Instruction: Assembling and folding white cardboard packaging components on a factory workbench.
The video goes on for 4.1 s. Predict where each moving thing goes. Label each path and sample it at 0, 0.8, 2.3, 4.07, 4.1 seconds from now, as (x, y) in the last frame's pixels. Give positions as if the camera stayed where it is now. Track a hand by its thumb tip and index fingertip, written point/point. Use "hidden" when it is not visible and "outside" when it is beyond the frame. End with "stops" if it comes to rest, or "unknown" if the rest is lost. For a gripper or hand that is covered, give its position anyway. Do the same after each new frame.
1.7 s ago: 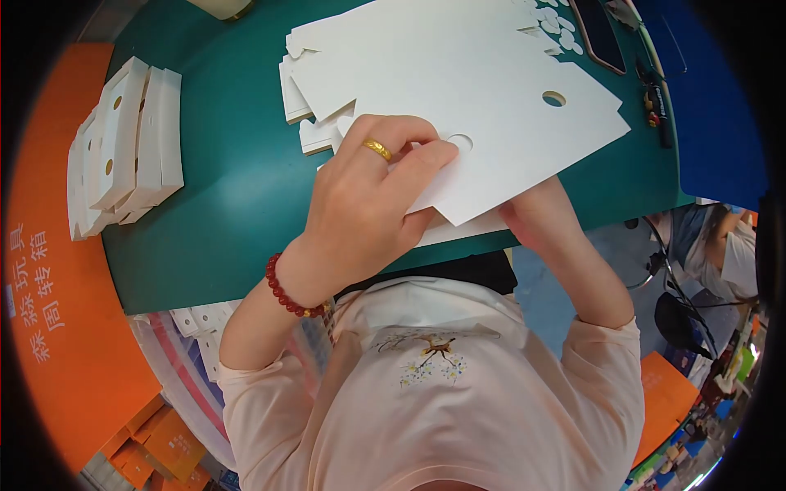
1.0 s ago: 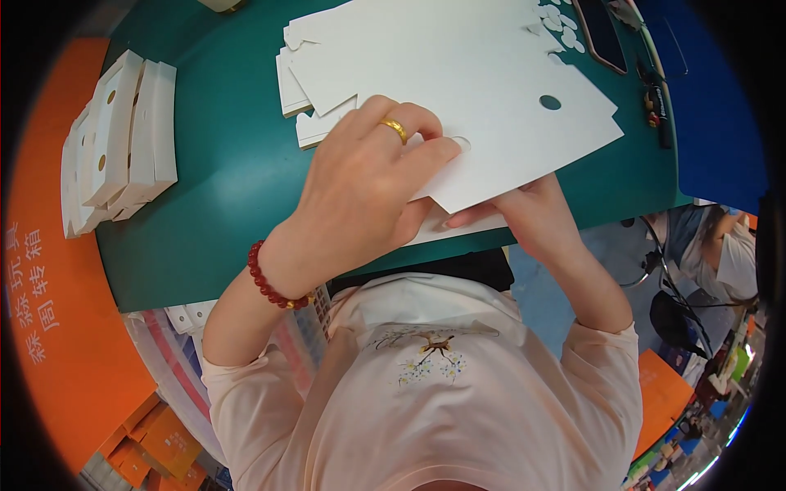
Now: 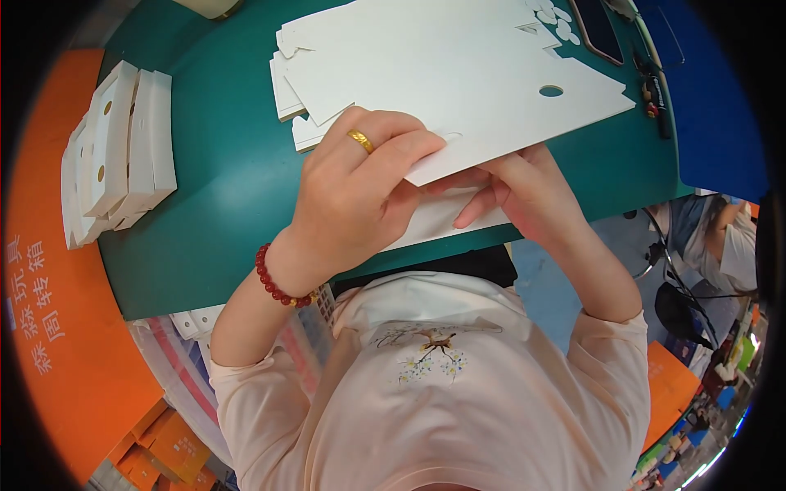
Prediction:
bunch of white die-cut cardboard box blanks: (448, 80) (451, 95) (464, 98) (445, 114) (445, 114)
small white cardboard discs: (450, 137) (450, 151) (463, 151) hidden hidden
left hand: (402, 171)/(432, 146) (408, 190)/(433, 159) (377, 138)/(405, 111) (353, 207)/(351, 201) (351, 206)/(349, 201)
right hand: (465, 147)/(440, 130) (462, 184)/(468, 144) (460, 148)/(442, 165) (592, 16)/(577, 2) (595, 18)/(581, 3)

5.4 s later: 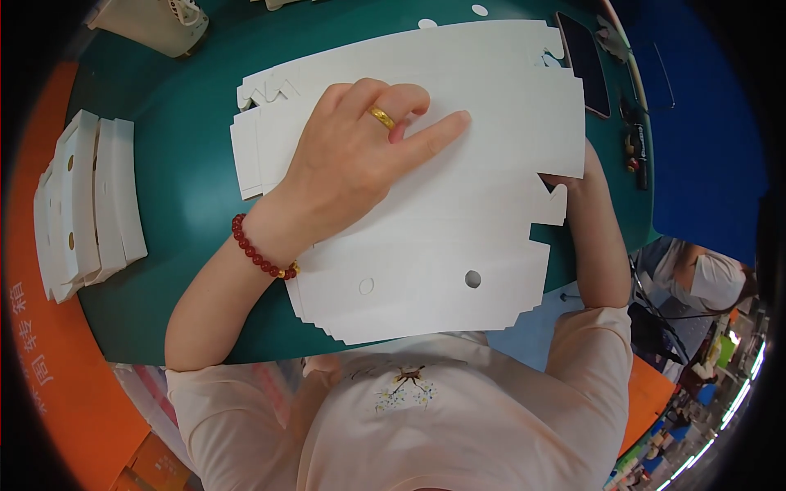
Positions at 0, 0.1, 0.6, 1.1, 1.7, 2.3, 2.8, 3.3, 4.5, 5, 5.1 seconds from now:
small white cardboard discs: hidden hidden hidden (468, 121) (470, 119) (463, 109) (468, 105) (475, 115) hidden hidden hidden
left hand: (392, 133)/(454, 124) (394, 133)/(458, 126) (395, 140)/(455, 126) (404, 144)/(457, 130) (403, 141)/(459, 126) (396, 135)/(453, 121) (386, 132)/(467, 122) (387, 139)/(466, 129) (394, 142)/(453, 126) (476, 158)/outside (481, 128)/(404, 45)
right hand: (515, 109)/(485, 86) (514, 110)/(487, 84) (513, 117)/(480, 86) (501, 135)/(475, 92) (508, 128)/(482, 99) (508, 126)/(489, 114) (496, 131)/(490, 99) (492, 130)/(491, 108) (493, 138)/(486, 125) (485, 124)/(482, 86) (489, 137)/(482, 96)

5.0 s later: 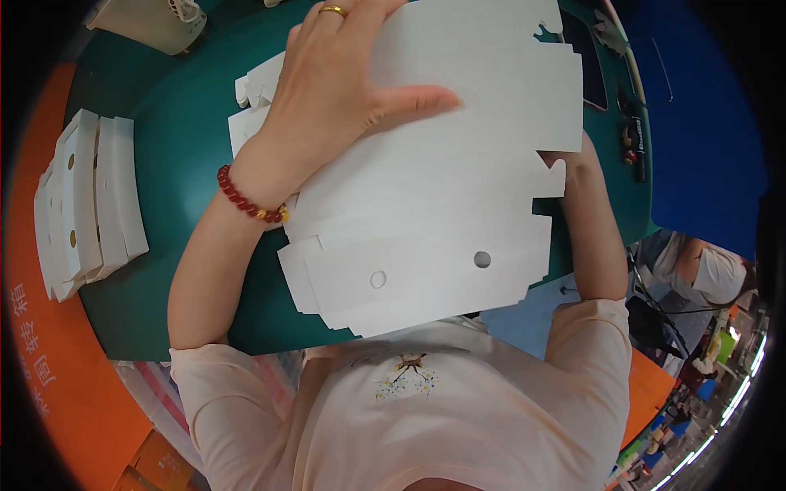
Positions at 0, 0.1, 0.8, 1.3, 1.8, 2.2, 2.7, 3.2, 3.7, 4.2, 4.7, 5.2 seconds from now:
bunch of white die-cut cardboard box blanks: (424, 162) (427, 168) (427, 197) (465, 174) (523, 299) (523, 274) (399, 170) (391, 173) stops
small white cardboard discs: hidden hidden (467, 154) (487, 188) (517, 247) (513, 207) hidden hidden hidden hidden hidden hidden
left hand: (468, 142)/outside (475, 117)/(401, 39) (444, 150)/(405, 57) (437, 159)/(413, 91) (430, 280)/(493, 338) (413, 237)/(498, 236) (426, 47)/(401, 7) (155, 295)/(156, 283) (121, 337)/(118, 328) (201, 333)/(198, 328) (206, 325)/(200, 316) (202, 329)/(200, 316)
right hand: (481, 116)/(479, 79) (484, 128)/(479, 89) (508, 162)/(490, 130) (496, 179)/(463, 160) (522, 275)/(510, 250) (517, 223)/(506, 213) (535, 59)/(510, 55) (574, 85)/(546, 74) (573, 74)/(546, 58) (583, 55)/(556, 41) (590, 63)/(564, 50) (574, 82)/(552, 72)

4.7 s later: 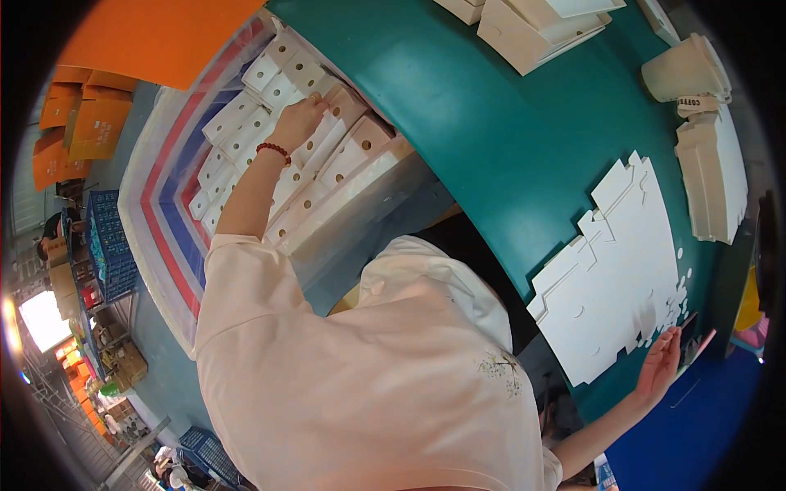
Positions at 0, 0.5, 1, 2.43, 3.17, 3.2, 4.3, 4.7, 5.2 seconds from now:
bunch of white die-cut cardboard box blanks: (612, 273) (612, 273) (612, 273) (597, 271) (598, 285) (598, 286) (601, 277) (597, 284) (590, 288)
left hand: (317, 117)/(324, 107) (312, 114)/(324, 106) (576, 259)/(595, 270) (639, 216)/(623, 212) (632, 244)/(628, 230) (631, 246)/(626, 234) (625, 234)/(623, 228) (625, 245)/(624, 240) (623, 252)/(617, 235)
right hand: (676, 343)/(677, 325) (663, 340)/(663, 324) (638, 318)/(623, 307) (667, 261)/(678, 241) (662, 325)/(660, 314) (663, 326)/(662, 315) (666, 319)/(679, 321) (629, 268)/(655, 257) (642, 258)/(649, 255)

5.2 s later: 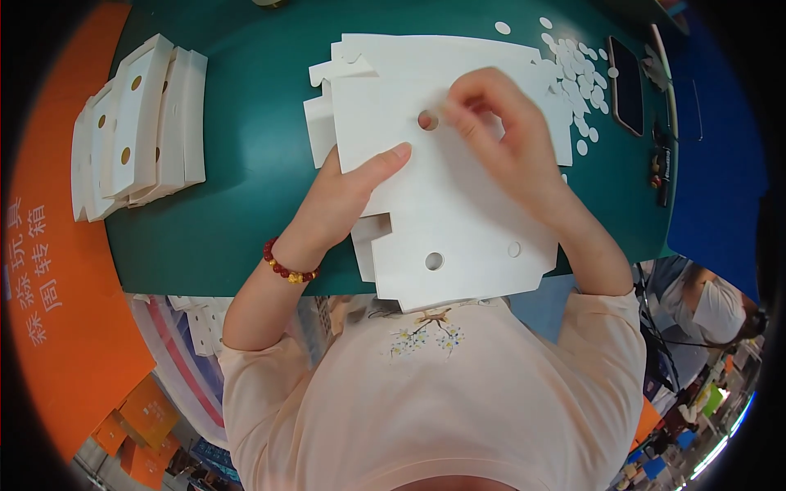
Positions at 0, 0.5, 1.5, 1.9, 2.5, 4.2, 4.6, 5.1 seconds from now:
bunch of white die-cut cardboard box blanks: (457, 187) (429, 146) (449, 126) (427, 159) (438, 163) (437, 163) (436, 162) (427, 155)
left hand: (407, 148)/(409, 124) (342, 112)/(334, 87) (328, 84)/(340, 73) (372, 183)/(378, 165) (373, 228)/(358, 190) (387, 226)/(406, 198) (469, 313)/(475, 234) (435, 271)/(453, 224)
right hand: (446, 111)/(450, 96) (606, 64)/(609, 51) (552, 125)/(540, 99) (543, 151)/(567, 106) (496, 258)/(484, 252) (503, 211)/(496, 189) (504, 208)/(487, 181) (480, 248)/(471, 220)

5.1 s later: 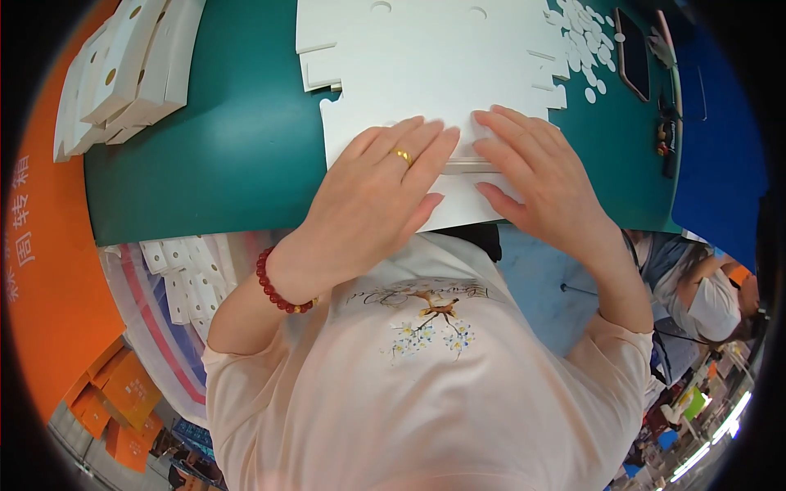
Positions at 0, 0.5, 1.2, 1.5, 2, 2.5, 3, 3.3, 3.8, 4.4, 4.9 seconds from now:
bunch of white die-cut cardboard box blanks: (432, 71) (452, 47) (446, 114) (433, 129) (418, 107) (419, 100) (409, 99) (416, 85) outside (475, 93) (445, 125)
left hand: (436, 202)/(459, 143) (437, 215)/(455, 189) (397, 200)/(420, 169) (382, 229)/(409, 196) (372, 146)/(294, 87) (489, 250)/(487, 143) (457, 266)/(444, 151) (454, 246)/(451, 146) (471, 54)/outside (352, 105)/(423, 77) (344, 151)/(380, 132)
right hand: (487, 181)/(479, 144) (533, 117)/(533, 101) (605, 176)/(642, 124) (532, 186)/(525, 151) (513, 124)/(524, 80) (513, 117)/(531, 57) (484, 103)/(455, 55) (462, 78)/(437, 50) outside (585, 141)/(631, 109) (526, 173)/(518, 129)

